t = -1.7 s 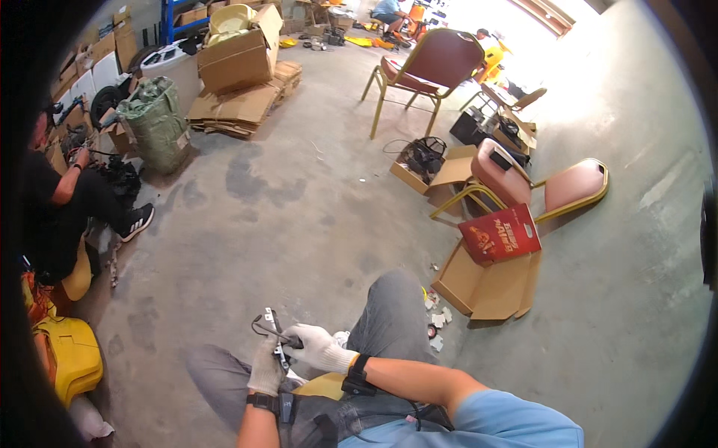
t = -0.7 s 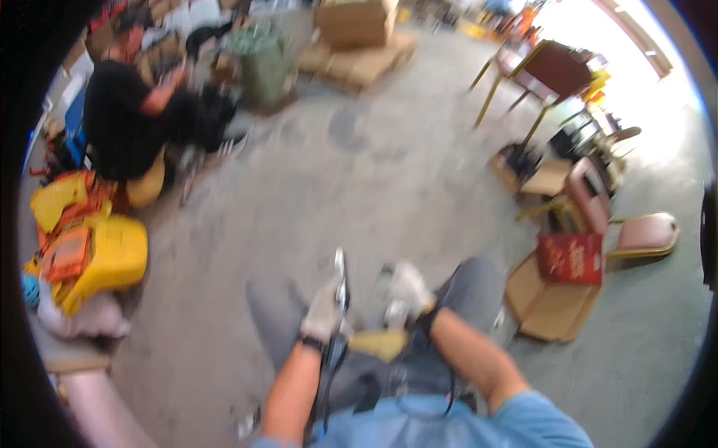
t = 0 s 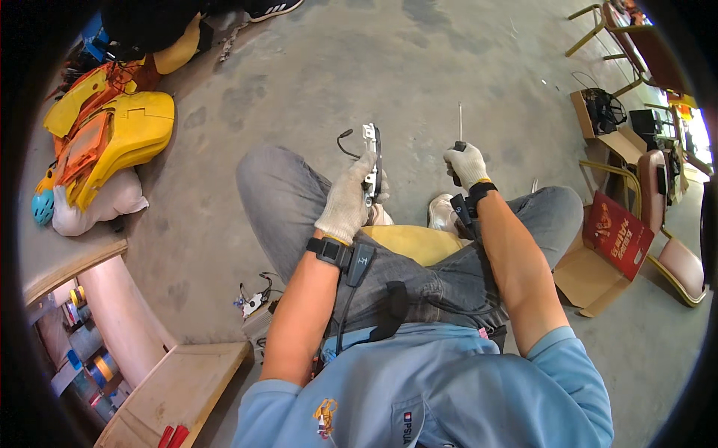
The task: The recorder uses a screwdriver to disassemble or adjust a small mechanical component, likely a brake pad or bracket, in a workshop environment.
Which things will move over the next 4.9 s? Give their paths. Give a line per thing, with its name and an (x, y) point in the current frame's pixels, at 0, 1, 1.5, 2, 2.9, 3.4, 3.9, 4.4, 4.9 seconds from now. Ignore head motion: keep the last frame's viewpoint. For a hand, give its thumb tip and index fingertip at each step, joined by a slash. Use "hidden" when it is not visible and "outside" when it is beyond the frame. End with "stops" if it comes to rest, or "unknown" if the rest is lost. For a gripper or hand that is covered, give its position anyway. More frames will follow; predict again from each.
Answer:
black and silver mechanical part with cable: (372, 164) (398, 192) (431, 147) (424, 137) (397, 130) (392, 109) (411, 117) stops
screwdriver with black and red handle: (460, 143) (414, 180) (444, 178) (449, 164) (482, 149) (497, 142) (475, 147) (470, 146) (469, 144)
left hand: (366, 152)/(376, 167) (403, 174)/(410, 185) (405, 153)/(397, 134) (443, 143)/(433, 122) (412, 148)/(403, 132) (405, 136)/(383, 103) (418, 137)/(397, 93) (415, 130)/(398, 97) (416, 131)/(399, 93)
right hand: (446, 153)/(447, 155) (417, 192)/(406, 158) (435, 157)/(432, 155) (433, 163)/(425, 163) (484, 171)/(486, 148) (519, 162)/(508, 145) (505, 164)/(495, 150) (498, 168)/(487, 151) (498, 166)/(488, 150)

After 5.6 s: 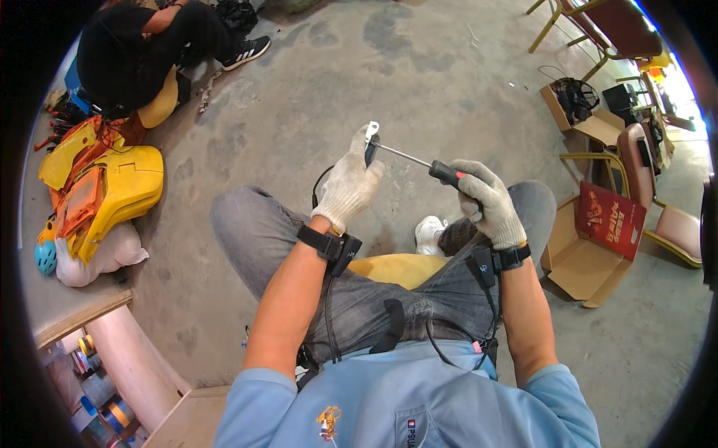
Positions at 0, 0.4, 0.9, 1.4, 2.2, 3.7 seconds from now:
right hand: (462, 178)/(452, 168) (469, 178)/(450, 178) (475, 164)/(456, 166) (481, 163)/(465, 161) stops

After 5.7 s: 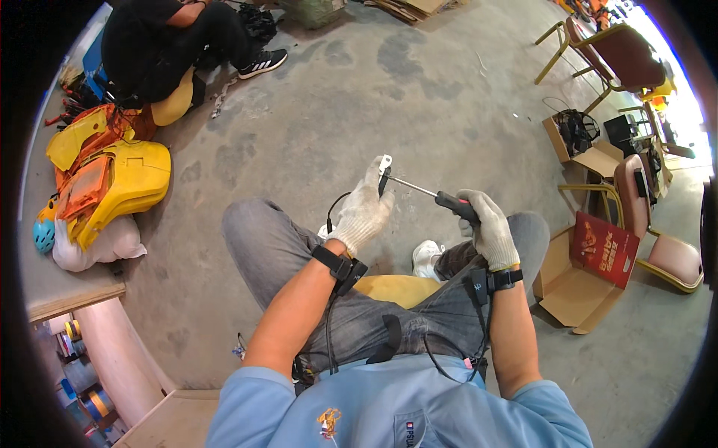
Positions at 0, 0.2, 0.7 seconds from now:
left hand: (388, 197)/(372, 159) (392, 197)/(373, 160) (389, 193)/(376, 180)

